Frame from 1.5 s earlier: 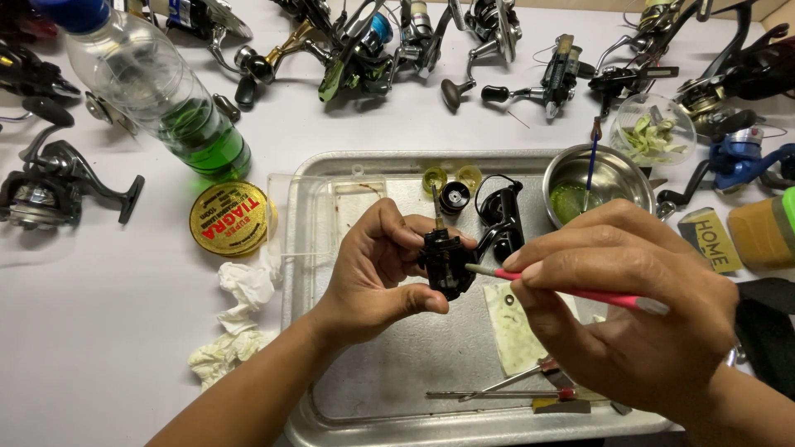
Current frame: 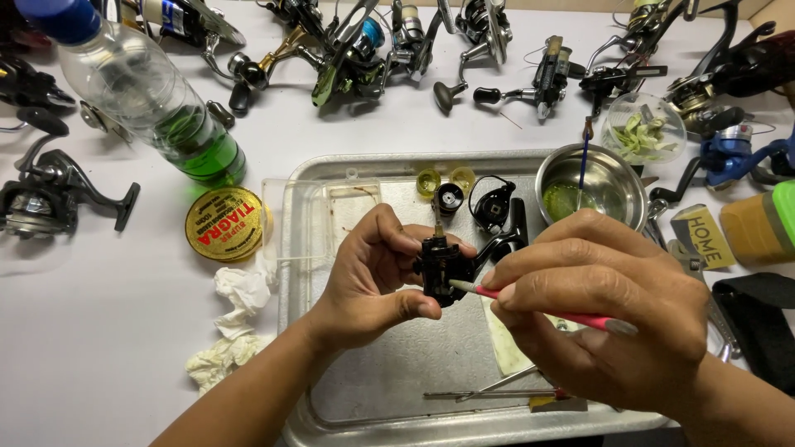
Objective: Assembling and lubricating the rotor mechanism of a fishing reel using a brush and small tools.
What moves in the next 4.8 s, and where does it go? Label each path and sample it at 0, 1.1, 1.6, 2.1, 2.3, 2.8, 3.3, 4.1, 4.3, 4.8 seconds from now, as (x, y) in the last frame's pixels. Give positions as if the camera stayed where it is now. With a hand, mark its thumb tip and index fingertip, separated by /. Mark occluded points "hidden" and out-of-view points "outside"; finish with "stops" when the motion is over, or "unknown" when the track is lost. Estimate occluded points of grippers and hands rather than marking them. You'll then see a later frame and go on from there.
black fishing reel body: (447, 268) (457, 285) (452, 282) (463, 330) (463, 331) (464, 332) (464, 307) (462, 292) stops
pink-handled brush: (543, 307) (648, 254) (672, 261) (549, 231) (540, 234) (550, 232) (646, 208) (537, 336) (540, 326) (536, 335)
left hand: (433, 309)/(404, 255) (429, 307)/(422, 262) (416, 287)/(424, 259) (427, 334)/(450, 296) (430, 334)/(453, 298) (432, 338)/(451, 300) (435, 306)/(445, 282) (437, 296)/(443, 272) stops
right hand: (498, 297)/(503, 293) (652, 261)/(689, 254) (701, 286)/(730, 268) (520, 276)/(532, 263) (515, 279)/(531, 267) (522, 275)/(541, 265) (634, 230)/(619, 218) (518, 343)/(510, 323) (517, 331)/(511, 311) (511, 333)/(503, 317)

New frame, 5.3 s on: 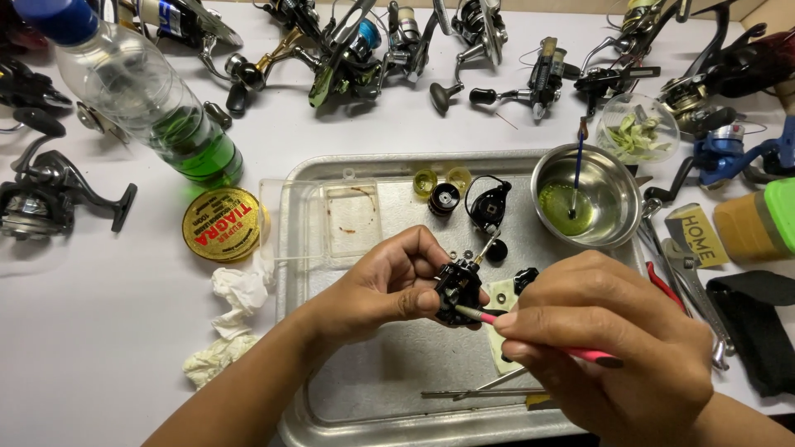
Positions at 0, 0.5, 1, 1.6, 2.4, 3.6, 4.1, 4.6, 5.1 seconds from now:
black fishing reel body: (461, 294) (467, 334) (460, 355) (462, 345) (418, 219) (437, 239) (432, 232) (433, 233) (451, 260)
pink-handled brush: (535, 334) (588, 143) (374, 154) (385, 177) stops
left hand: (436, 300)/(441, 273) (441, 338)/(454, 305) (432, 356)/(452, 323) (436, 343)/(459, 310) (396, 238)/(390, 205) (416, 245)/(425, 212) (413, 237)/(421, 204) (416, 237)/(435, 197) (427, 267)/(457, 224)
right hand: (514, 341)/(507, 321) (584, 132)/(589, 103) (350, 164)/(330, 140) (362, 173)/(355, 151) (581, 168)/(558, 168) (613, 181)/(615, 175) (599, 182)/(603, 179) (593, 184)/(601, 182) (585, 190)/(594, 191)

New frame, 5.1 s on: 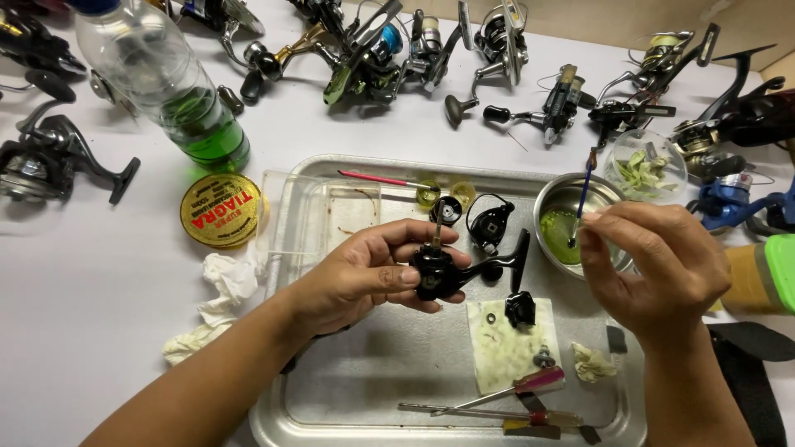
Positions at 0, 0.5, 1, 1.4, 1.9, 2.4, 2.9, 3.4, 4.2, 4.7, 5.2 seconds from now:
black fishing reel body: (441, 273) (449, 281) (446, 276) (447, 279) (449, 288) (456, 340) (457, 339) (438, 264) (438, 268) (447, 272) (449, 283)
screwdriver with translucent pink handle: (507, 392) (507, 392) (507, 392) (507, 392) (507, 392) (507, 392) (507, 392) (507, 392) (479, 398) (484, 395) (582, 324)
left hand: (416, 277)/(452, 238) (430, 299)/(451, 260) (425, 272)/(440, 244) (424, 271)/(435, 249) (427, 281)/(439, 260) (441, 332)/(464, 316) (441, 330)/(463, 313) (419, 255)/(422, 238) (419, 261)/(424, 241) (430, 287)/(432, 250) (435, 299)/(451, 254)
right hand: (583, 220)/(592, 222) (579, 225)/(584, 225) (592, 232)/(579, 242) (593, 242)/(580, 258) (575, 241)/(566, 246) (498, 304)/(495, 296) (498, 302)/(498, 297) (518, 340)/(511, 344) (491, 400)/(504, 397) (498, 402)/(487, 403) (565, 320)/(561, 292)

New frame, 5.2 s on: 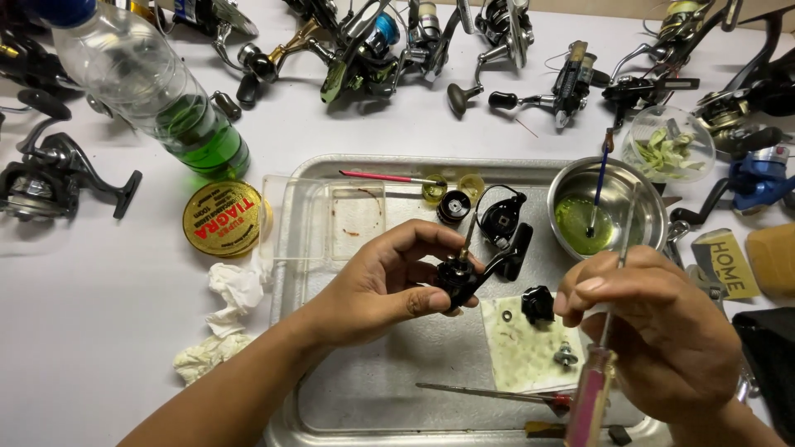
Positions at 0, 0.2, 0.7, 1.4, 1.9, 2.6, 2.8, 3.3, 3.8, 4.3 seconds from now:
black fishing reel body: (461, 282) (460, 285) (462, 295) (468, 303) stops
screwdriver with translucent pink handle: (607, 320) (673, 342) (618, 374) (576, 391) (573, 394) (578, 395) (579, 394) (598, 391) (595, 387) (664, 378)
left hand: (446, 300)/(462, 251) (436, 290)/(443, 255) (439, 297)/(445, 267) (447, 306)/(448, 275) (449, 309)/(451, 280) (449, 310)/(453, 281) (449, 310)/(453, 281) (450, 313)/(454, 282) (450, 314)/(456, 286) (449, 307)/(455, 279)
right hand: (588, 316)/(583, 287) (633, 340)/(609, 324) (535, 365)/(554, 356) (493, 365)/(509, 354) (491, 365)/(508, 362) (494, 364)/(516, 368) (492, 363)/(510, 361) (510, 354)/(532, 358) (502, 351)/(525, 352) (585, 352)/(628, 347)

